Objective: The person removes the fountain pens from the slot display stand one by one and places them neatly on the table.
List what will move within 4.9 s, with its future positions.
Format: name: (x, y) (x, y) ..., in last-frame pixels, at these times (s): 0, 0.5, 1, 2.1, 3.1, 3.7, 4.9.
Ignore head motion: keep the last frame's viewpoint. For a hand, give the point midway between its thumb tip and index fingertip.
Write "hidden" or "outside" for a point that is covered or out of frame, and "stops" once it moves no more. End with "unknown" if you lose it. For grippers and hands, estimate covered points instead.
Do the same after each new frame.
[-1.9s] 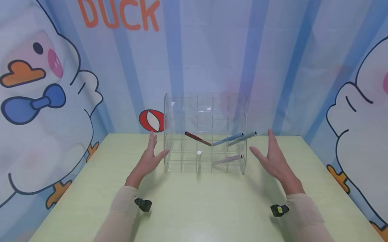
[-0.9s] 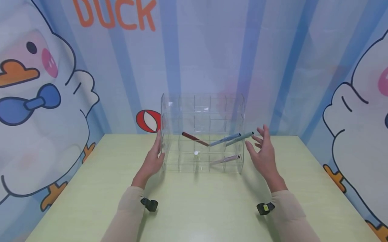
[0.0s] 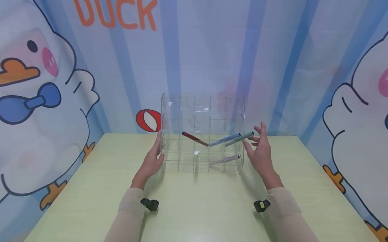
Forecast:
gray-green fountain pen: (240, 139) (240, 139) (240, 139) (243, 136) (257, 130) (263, 130) (267, 131)
right hand: (248, 131) (246, 129) (242, 129) (244, 128) (259, 125) (266, 124) (269, 125)

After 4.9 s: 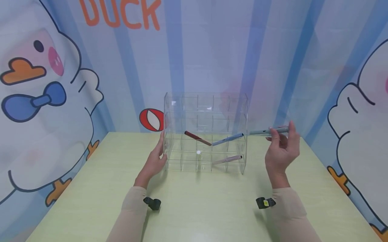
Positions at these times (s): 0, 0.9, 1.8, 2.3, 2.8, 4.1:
gray-green fountain pen: (270, 131) (274, 131) (285, 126) (286, 126) (287, 126) (233, 158)
right hand: (273, 125) (276, 125) (291, 122) (291, 123) (293, 122) (235, 140)

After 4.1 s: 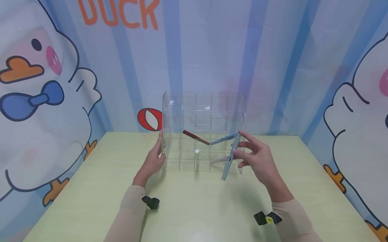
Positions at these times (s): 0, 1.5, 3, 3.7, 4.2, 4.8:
gray-green fountain pen: (231, 157) (213, 189) (210, 197) (209, 199) stops
right hand: (233, 139) (210, 169) (206, 178) stops

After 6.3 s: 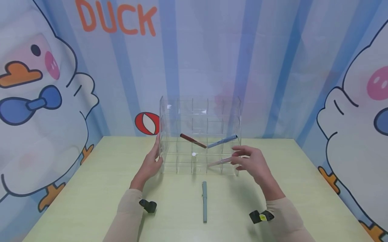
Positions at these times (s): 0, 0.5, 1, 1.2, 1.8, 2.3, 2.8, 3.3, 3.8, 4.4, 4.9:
blue fountain pen: (222, 142) (222, 142) (222, 142) (222, 142) (222, 142) (222, 142) (222, 141) (224, 138) (230, 132) (238, 129) (244, 131)
right hand: (229, 150) (234, 142) (233, 136) (233, 135) (226, 134) (225, 135) (225, 135) (227, 132) (233, 126) (243, 120) (250, 122)

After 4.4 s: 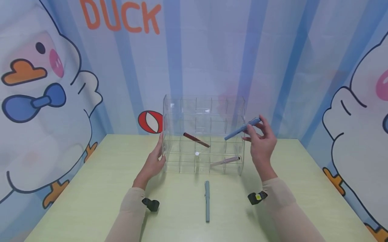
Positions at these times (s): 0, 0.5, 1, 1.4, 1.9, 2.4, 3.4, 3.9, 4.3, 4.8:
blue fountain pen: (243, 128) (248, 130) (249, 140) (249, 150) (252, 171) (252, 183) (243, 193) (232, 197) (227, 200) (222, 202)
right hand: (248, 120) (255, 122) (256, 127) (252, 132) (247, 149) (244, 159) (234, 171) (224, 175) (220, 178) (216, 181)

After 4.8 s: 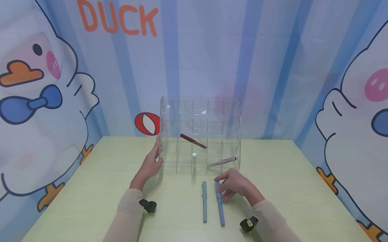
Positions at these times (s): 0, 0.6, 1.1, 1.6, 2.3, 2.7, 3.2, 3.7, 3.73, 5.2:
blue fountain pen: (219, 202) (215, 202) (213, 203) stops
right hand: (213, 181) (210, 181) (209, 182) (209, 181) (208, 180) (207, 180) (209, 174) (215, 162) (215, 161) (196, 137)

